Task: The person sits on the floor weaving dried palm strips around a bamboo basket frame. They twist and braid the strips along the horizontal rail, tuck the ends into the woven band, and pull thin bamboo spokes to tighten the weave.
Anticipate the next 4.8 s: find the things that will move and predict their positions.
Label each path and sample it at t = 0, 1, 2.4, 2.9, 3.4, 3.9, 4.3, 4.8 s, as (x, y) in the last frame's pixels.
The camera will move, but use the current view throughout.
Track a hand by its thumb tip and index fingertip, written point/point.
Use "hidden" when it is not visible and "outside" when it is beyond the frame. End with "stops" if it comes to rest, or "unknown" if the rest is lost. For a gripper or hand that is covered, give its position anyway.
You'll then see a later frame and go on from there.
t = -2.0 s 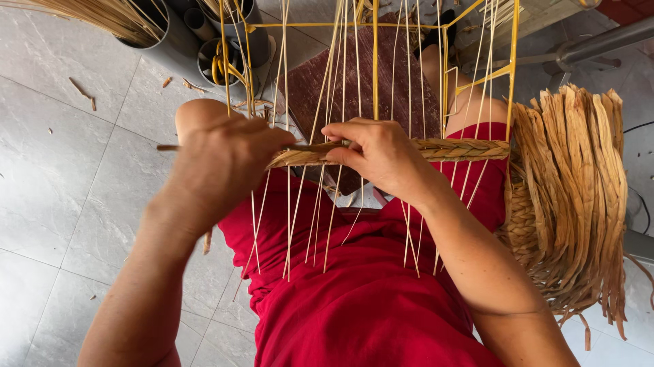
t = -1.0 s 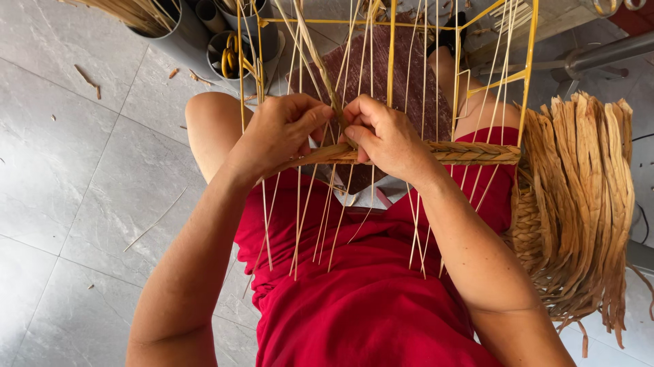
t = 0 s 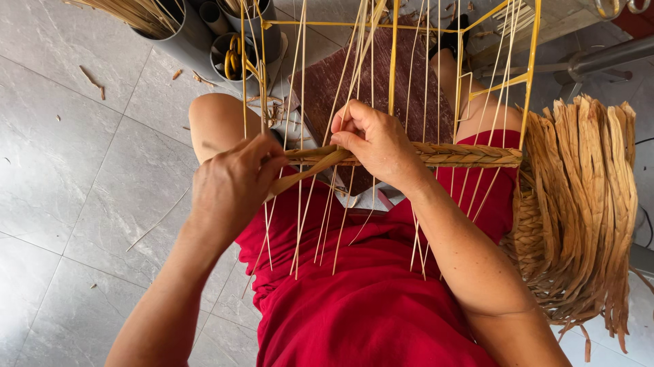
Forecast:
dark-tipped dried palm strip: (281, 154) hidden hidden (245, 157) (264, 98) (290, 83) (260, 137) (261, 155)
pale-tipped dried palm strip: (298, 175) (215, 87) (252, 162) (244, 165) (238, 157) (238, 157) (255, 158) (259, 165)
left hand: (284, 159)/(273, 157) (292, 136)/(275, 129) (278, 154)/(256, 143) (285, 154)/(296, 146) (300, 123)/(286, 122) (308, 121)/(305, 125) (263, 136)/(248, 138) (224, 157)/(228, 161)
right hand: (329, 134)/(333, 128) (325, 140)/(331, 135) (309, 130)/(310, 124) (327, 104)/(326, 94) (300, 130)/(303, 128) (305, 122)/(305, 117) (291, 134)/(284, 122) (296, 128)/(295, 109)

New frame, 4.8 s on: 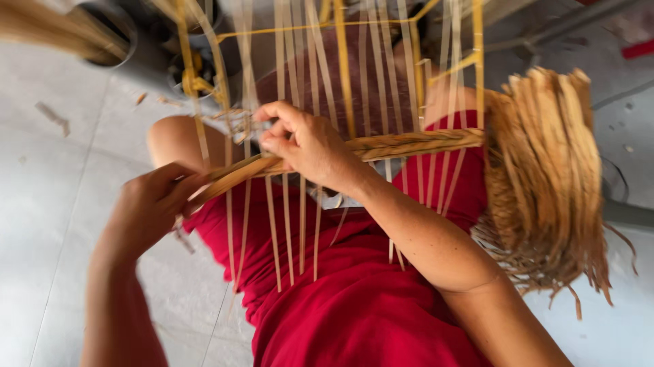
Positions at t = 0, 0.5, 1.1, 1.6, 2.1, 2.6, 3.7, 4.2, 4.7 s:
dark-tipped dried palm strip: (227, 171) (216, 173) (216, 173) (216, 173) (216, 173) (227, 171) (230, 168) (233, 163) (219, 194)
pale-tipped dried palm strip: (230, 180) (215, 184) (215, 184) (215, 184) (215, 184) (167, 202) (218, 185) (208, 199) (189, 138)
long dried palm strip: hidden (548, 170) (532, 174) (230, 217) (251, 139) (273, 62) (277, 56) (298, 59) (234, 92)
left hand: (195, 177)/(201, 180) (94, 181)/(99, 172) (277, 213)/(278, 192) (109, 219)/(119, 215) outside (257, 151)/(254, 143) (271, 164)/(267, 149) (261, 156)/(257, 155) (236, 145)/(223, 147)
right hand: (262, 138)/(259, 119) (537, 127)/(545, 118) (530, 166)/(533, 159) (405, 227)/(392, 219) (382, 153)/(372, 148) (274, 133)/(277, 124) (273, 133)/(280, 134) (263, 113)/(272, 115) (247, 153)/(253, 146)

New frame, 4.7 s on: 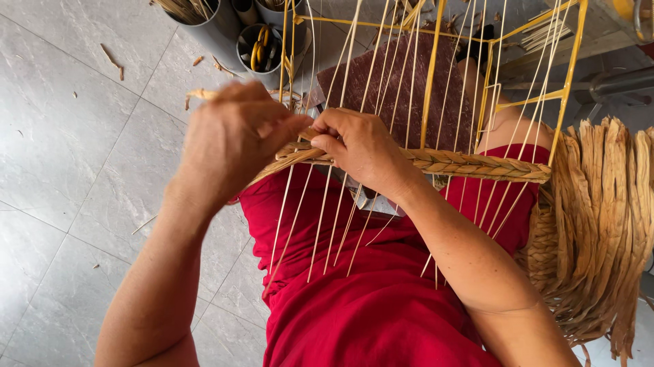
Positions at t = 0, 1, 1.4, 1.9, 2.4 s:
dark-tipped dried palm strip: (268, 170) (275, 179) (292, 171) hidden hidden
pale-tipped dried palm strip: (255, 110) (289, 153) (296, 155) hidden hidden
long dried palm strip: (312, 75) (163, 115) (148, 158) (166, 128) (247, 55)
left hand: (300, 126)/(286, 126) (280, 136)/(258, 103) (298, 179)/(286, 140) (280, 140)/(274, 121) (307, 105)/(313, 119)
right hand: (306, 137)/(312, 131) (302, 129)/(296, 118) (305, 115)/(306, 105) (280, 144)/(282, 126) (294, 126)/(294, 115)

